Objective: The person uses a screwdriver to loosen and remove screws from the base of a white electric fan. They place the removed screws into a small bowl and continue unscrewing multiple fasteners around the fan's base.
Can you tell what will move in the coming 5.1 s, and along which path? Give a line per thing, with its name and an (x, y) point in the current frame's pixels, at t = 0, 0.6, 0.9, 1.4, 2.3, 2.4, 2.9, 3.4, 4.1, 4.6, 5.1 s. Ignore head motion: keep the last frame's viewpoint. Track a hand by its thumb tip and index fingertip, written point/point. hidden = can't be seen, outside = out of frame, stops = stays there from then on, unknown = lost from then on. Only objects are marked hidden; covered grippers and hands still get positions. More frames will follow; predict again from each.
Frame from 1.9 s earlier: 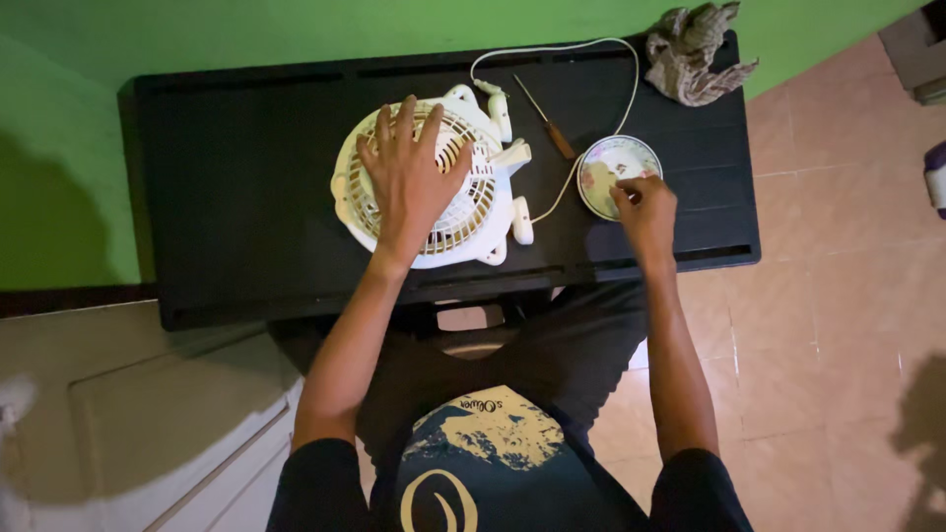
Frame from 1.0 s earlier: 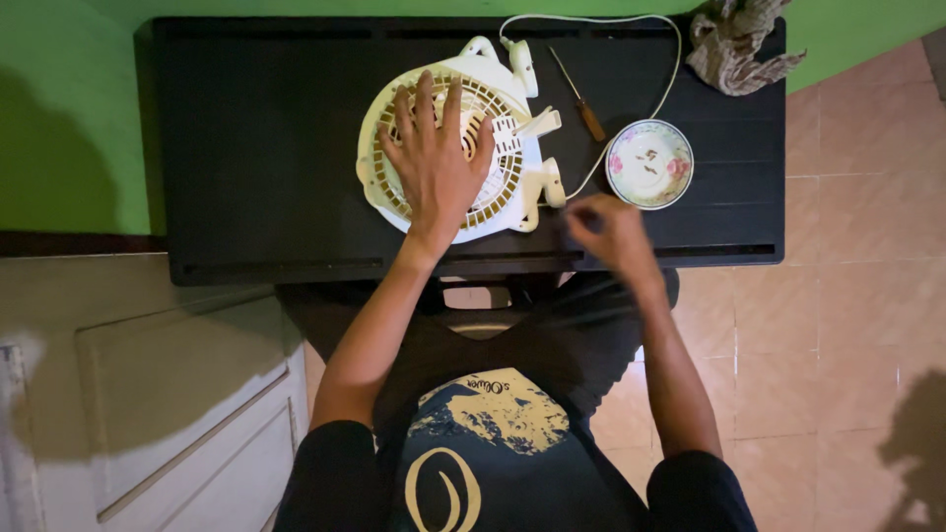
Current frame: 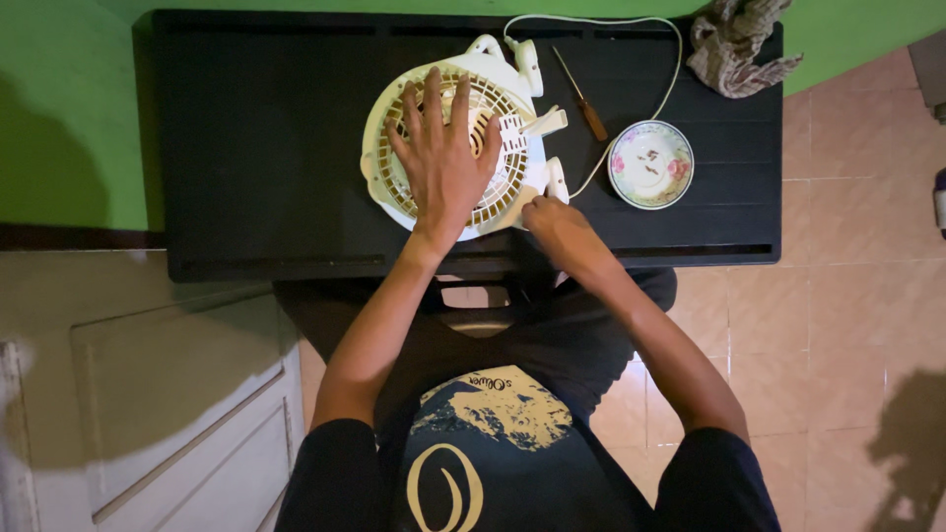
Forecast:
screwdriver with brown handle: (582, 99) (582, 99) (582, 99) (582, 99) (582, 99) (584, 100) (662, 96) (567, 200) (558, 206) (546, 219) (545, 212)
right hand: (539, 234)/(531, 222) (527, 226)/(527, 218) (532, 230)/(528, 220) (537, 241)/(528, 222) (574, 187)/(574, 173) (598, 147)/(602, 127) (687, 116)/(684, 97) (592, 214)/(572, 196) (573, 217)/(556, 196) (535, 228)/(559, 222) (544, 221)/(558, 222)

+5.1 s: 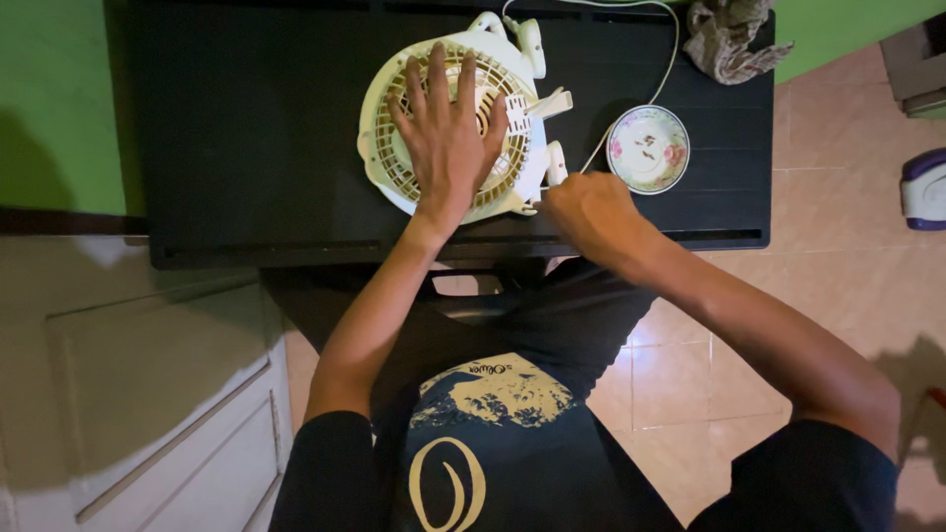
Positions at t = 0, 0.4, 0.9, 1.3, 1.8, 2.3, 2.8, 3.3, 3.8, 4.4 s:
left hand: (504, 103)/(465, 54) (504, 101)/(465, 54) (508, 102)/(467, 54) (506, 106)/(494, 71) (524, 212)/(524, 195) stops
right hand: (547, 210)/(560, 210) (554, 212)/(551, 206) (571, 205)/(562, 197) (559, 214)/(564, 212) (556, 190)/(552, 185) (555, 214)/(548, 203) (556, 217)/(551, 210) (551, 219)/(546, 212) (554, 230)/(545, 214) (555, 223)/(542, 205)

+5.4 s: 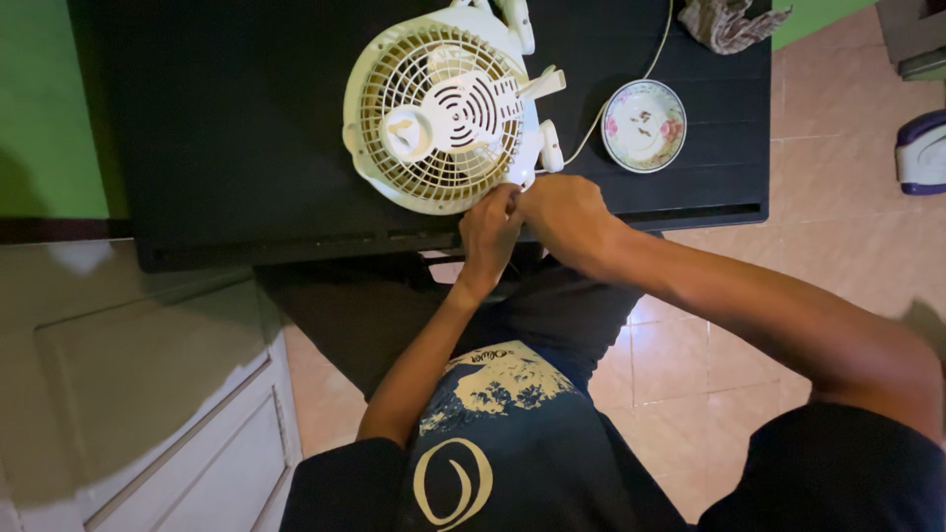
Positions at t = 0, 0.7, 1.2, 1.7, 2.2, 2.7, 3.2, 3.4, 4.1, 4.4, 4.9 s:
left hand: (520, 201)/(517, 194) (521, 200)/(518, 194) (523, 197)/(518, 192) (522, 204)/(519, 189) (522, 200)/(519, 188) (518, 204)/(518, 187) (512, 196)/(510, 184) (513, 123)/(477, 40) (515, 127)/(477, 50) stops
right hand: (538, 224)/(537, 209) (549, 212)/(543, 204) (546, 213)/(535, 204) (545, 209)/(535, 194) (542, 219)/(536, 213) (538, 218)/(528, 210) (551, 212)/(540, 206) (552, 204)/(548, 193) (556, 213)/(550, 201) (567, 215)/(572, 215) (568, 212)/(560, 196)

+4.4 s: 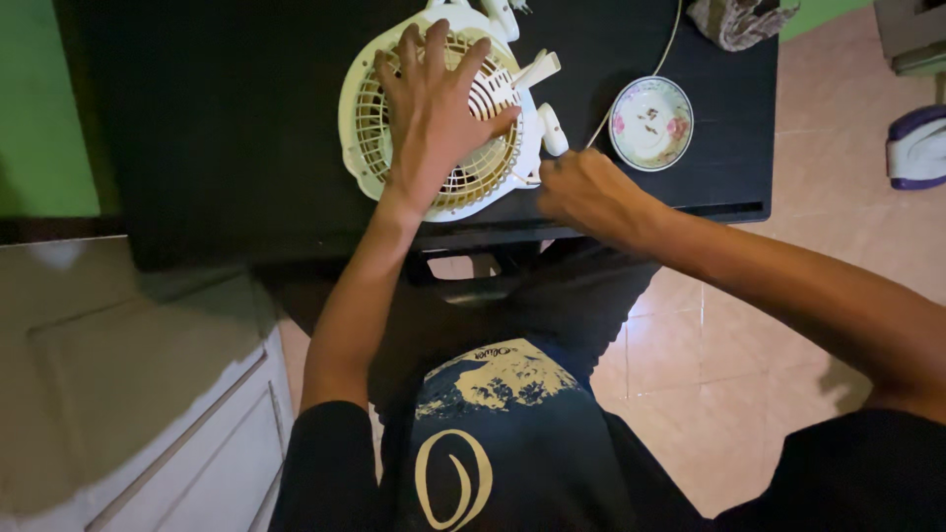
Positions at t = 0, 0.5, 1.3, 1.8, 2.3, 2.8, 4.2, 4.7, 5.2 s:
right hand: (567, 204)/(572, 203) (569, 201)/(560, 185) (570, 207)/(572, 203) (567, 196)/(565, 187) (572, 205)/(572, 202) (582, 217)/(593, 217) (570, 207)/(565, 195) (568, 197)/(564, 194) (569, 214)/(577, 212)

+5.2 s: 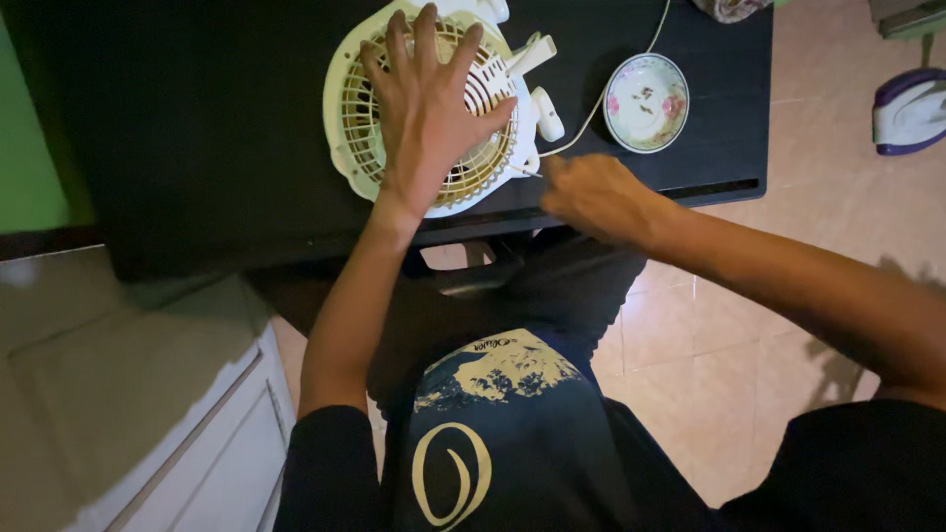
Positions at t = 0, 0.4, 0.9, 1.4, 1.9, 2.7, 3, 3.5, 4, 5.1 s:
screwdriver with brown handle: (545, 177) (549, 179) (547, 179) (602, 167) (573, 158) (570, 154) (610, 173) (596, 153) (572, 158) (559, 163)
left hand: (511, 106)/(467, 29) (509, 104)/(469, 28) (507, 108)/(467, 32) (525, 104)/(510, 44) (553, 163)/(550, 149) (566, 145)/(559, 117) (523, 123)/(461, 19) (515, 140)/(455, 44) (523, 138)/(455, 46) (523, 138)/(457, 46)
right hand: (565, 203)/(573, 201) (570, 193)/(561, 179) (561, 197)/(566, 197) (607, 175)/(606, 174) (556, 178)/(559, 160) (552, 155)/(542, 158) (611, 183)/(609, 153) (615, 167)/(606, 157) (591, 178)/(586, 170) (577, 192)/(585, 191)

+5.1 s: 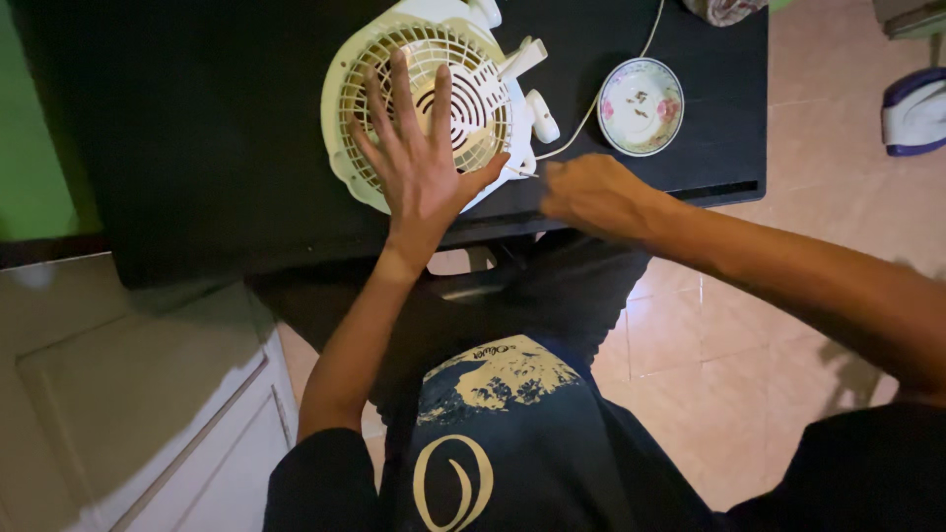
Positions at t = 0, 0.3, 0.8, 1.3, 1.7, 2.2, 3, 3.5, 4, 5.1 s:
screwdriver with brown handle: (545, 177) (542, 176) (543, 177) (545, 182) (551, 178) (547, 176) (549, 178) (558, 182) (591, 182) (575, 181)
left hand: (507, 154)/(437, 68) (514, 156)/(440, 72) (513, 148)/(439, 72) (514, 152)/(442, 69) (519, 154)/(445, 75) (518, 150)/(442, 67) (517, 154)/(446, 68) (519, 152)/(446, 67) (514, 154)/(449, 65) (554, 179)/(556, 154)
right hand: (564, 206)/(572, 205) (557, 190)/(549, 182) (561, 209)/(565, 207) (559, 203)/(556, 195) (560, 192)/(565, 193) (572, 207)/(584, 204) (573, 212)/(582, 211) (565, 198)/(570, 197) (590, 170)/(602, 184) (562, 172)/(558, 184)

